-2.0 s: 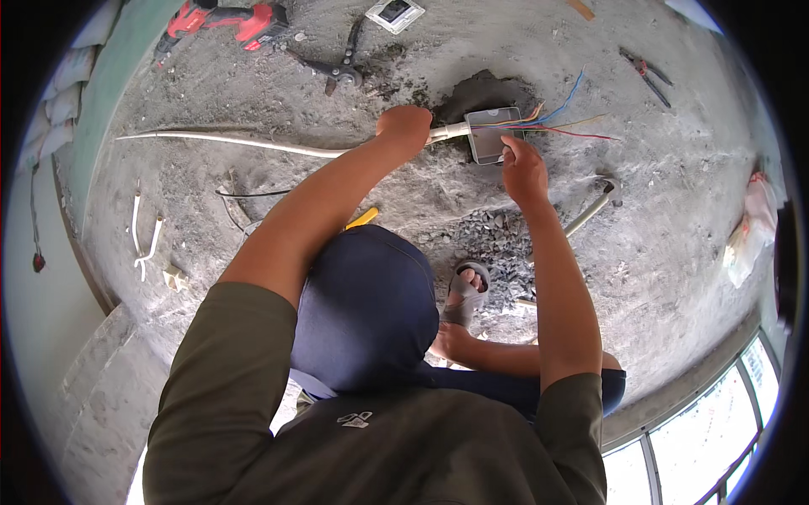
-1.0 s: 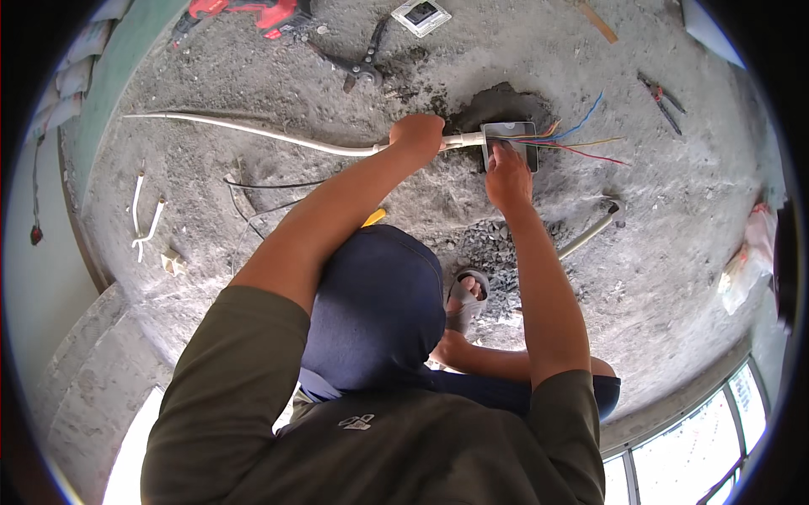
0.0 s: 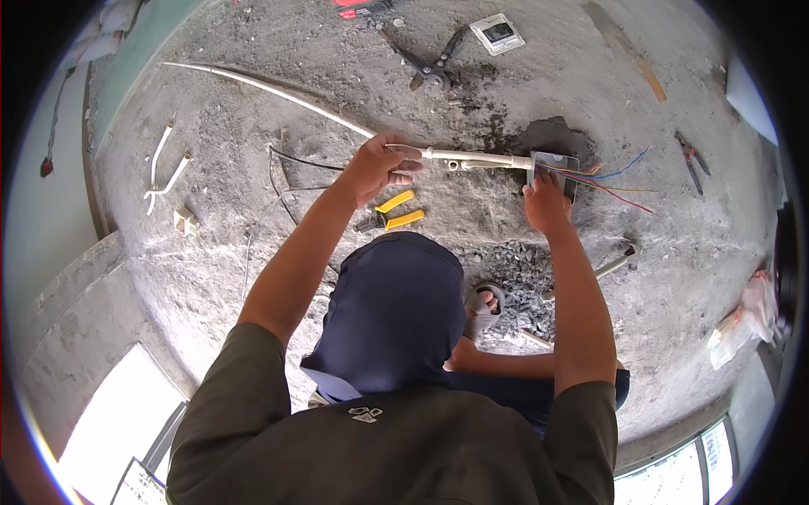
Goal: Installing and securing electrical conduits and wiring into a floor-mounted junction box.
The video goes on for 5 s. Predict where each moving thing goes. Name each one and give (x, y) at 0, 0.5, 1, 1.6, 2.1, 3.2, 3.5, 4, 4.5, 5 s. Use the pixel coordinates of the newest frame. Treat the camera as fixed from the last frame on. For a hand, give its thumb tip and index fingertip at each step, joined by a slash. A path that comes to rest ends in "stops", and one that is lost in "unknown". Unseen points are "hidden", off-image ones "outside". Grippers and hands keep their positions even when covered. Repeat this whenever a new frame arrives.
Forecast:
left hand: (404, 153)/(411, 144) (407, 179)/(417, 174) (399, 177)/(411, 176) (416, 151)/(415, 150) (446, 145)/(445, 142) (461, 153)/(458, 158) (472, 170)/(461, 156) (468, 168)/(458, 153) (518, 174)/(503, 160) (529, 156)/(521, 144)

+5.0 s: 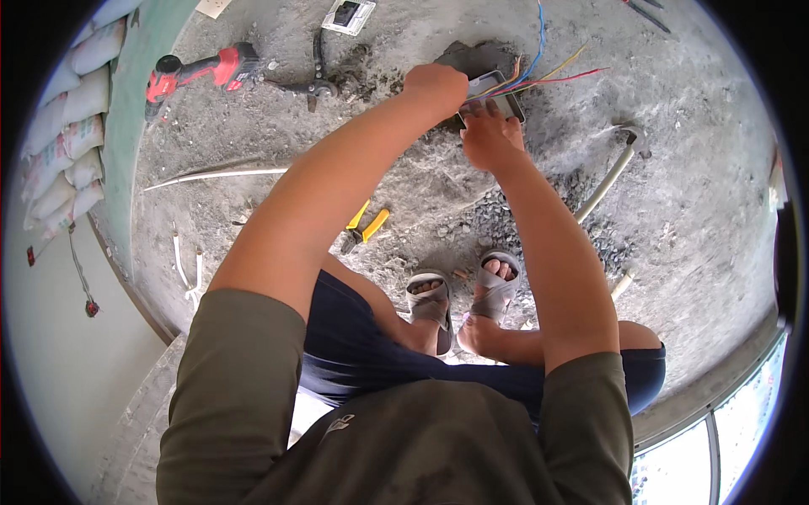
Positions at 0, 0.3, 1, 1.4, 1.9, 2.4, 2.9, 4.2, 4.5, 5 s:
claw hammer with pale handle: (609, 178) (609, 178) (607, 178) (625, 191) (446, 216) (419, 197) (419, 182) (425, 180) stops
long white conduit pipe: (278, 170) (301, 167) (263, 170) (266, 170) (262, 169) (264, 171) (275, 168) (274, 170) (272, 170) (266, 170)
right hand: (473, 129)/(466, 111) (473, 126)/(465, 109) (600, 161)/(617, 168) (622, 164)/(617, 177) (443, 222)/(459, 215) (402, 197)/(420, 193) (406, 190)/(423, 188) (420, 189)/(438, 187) stops

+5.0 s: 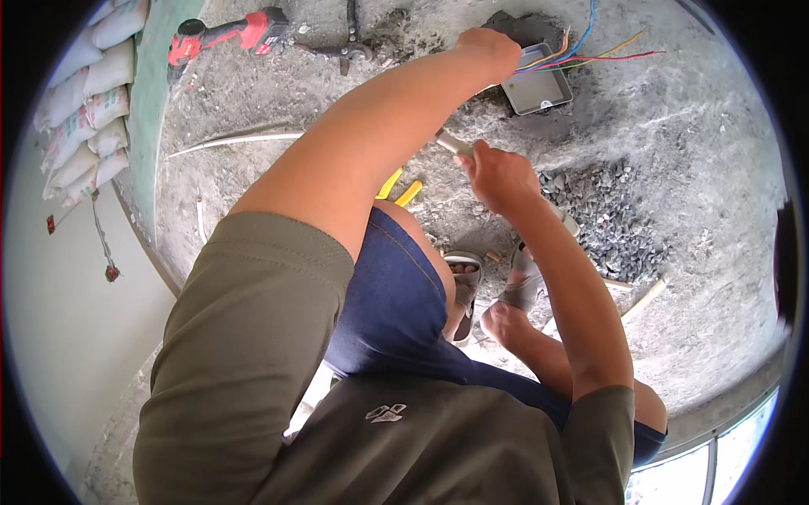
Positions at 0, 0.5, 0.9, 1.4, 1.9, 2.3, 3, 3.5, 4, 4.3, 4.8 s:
claw hammer with pale handle: (469, 151) (532, 182) (678, 207) (612, 175) stops
long white conduit pipe: (293, 136) (299, 136) (299, 136) (316, 135) (323, 134) (286, 137) (310, 142) (311, 141) (315, 137) stops
left hand: (495, 67)/(496, 63) (493, 65)/(493, 64) (493, 65)/(494, 64) (495, 67)/(496, 67) (497, 68)/(499, 66) (492, 49)/(480, 50) (423, 93)/(425, 93) (433, 96)/(432, 91) (459, 94)/(457, 88) (461, 96)/(459, 91) (463, 100)/(456, 89)
right hand: (464, 160)/(481, 163) (529, 186)/(547, 184) (670, 207)/(678, 213) (527, 103)/(535, 89) (510, 106)/(522, 95) (511, 102)/(526, 96) (525, 105)/(532, 103) (536, 106)/(535, 103) (529, 103)/(537, 99) (526, 105)/(536, 97) (524, 107)/(536, 100)

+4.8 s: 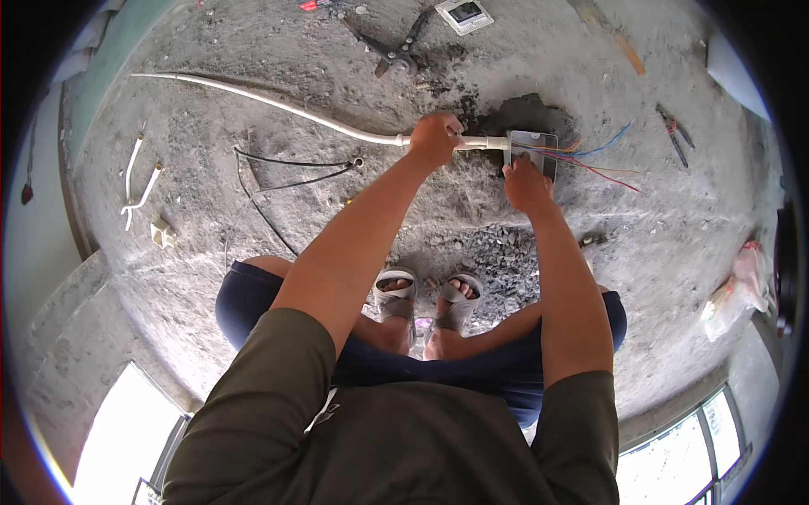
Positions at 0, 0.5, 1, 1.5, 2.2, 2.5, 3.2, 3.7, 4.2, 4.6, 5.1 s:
grey junction box with coloured wires: (532, 153) (533, 151) (530, 152) (531, 153) (528, 154) (529, 152) (528, 152) (528, 151) (511, 135) (531, 148) (536, 151)
long white conduit pipe: (327, 121) (331, 119) (333, 122) (333, 124) (334, 121) (335, 123) (334, 120) (336, 124) (286, 122) (323, 123) (323, 123)
left hand: (463, 143)/(461, 131) (463, 136)/(460, 131) (461, 139)/(455, 133) (465, 143)/(455, 130) (459, 146)/(453, 146) (451, 143)/(442, 144) (451, 142)/(446, 128) (460, 136)/(458, 132) (414, 129)/(419, 130) (440, 175)/(440, 178) (439, 163)/(441, 166)

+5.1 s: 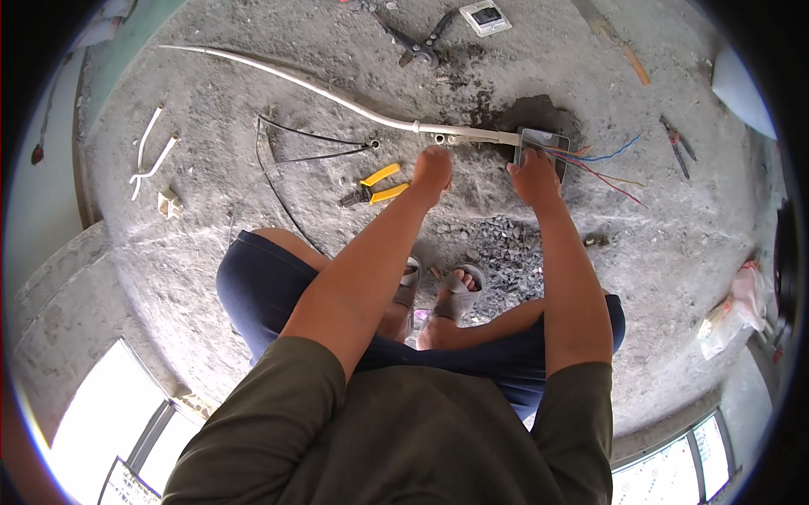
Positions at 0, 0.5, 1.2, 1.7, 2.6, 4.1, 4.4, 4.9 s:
left hand: (451, 155)/(453, 159) (469, 142)/(464, 146) (492, 140)/(473, 140) (485, 138)/(471, 137) (484, 136)/(462, 133) stops
right hand: (512, 168)/(528, 155) (525, 166)/(524, 149) (515, 167)/(520, 163) (598, 200)/(596, 175) (627, 234)/(631, 211) (617, 239)/(622, 215) stops

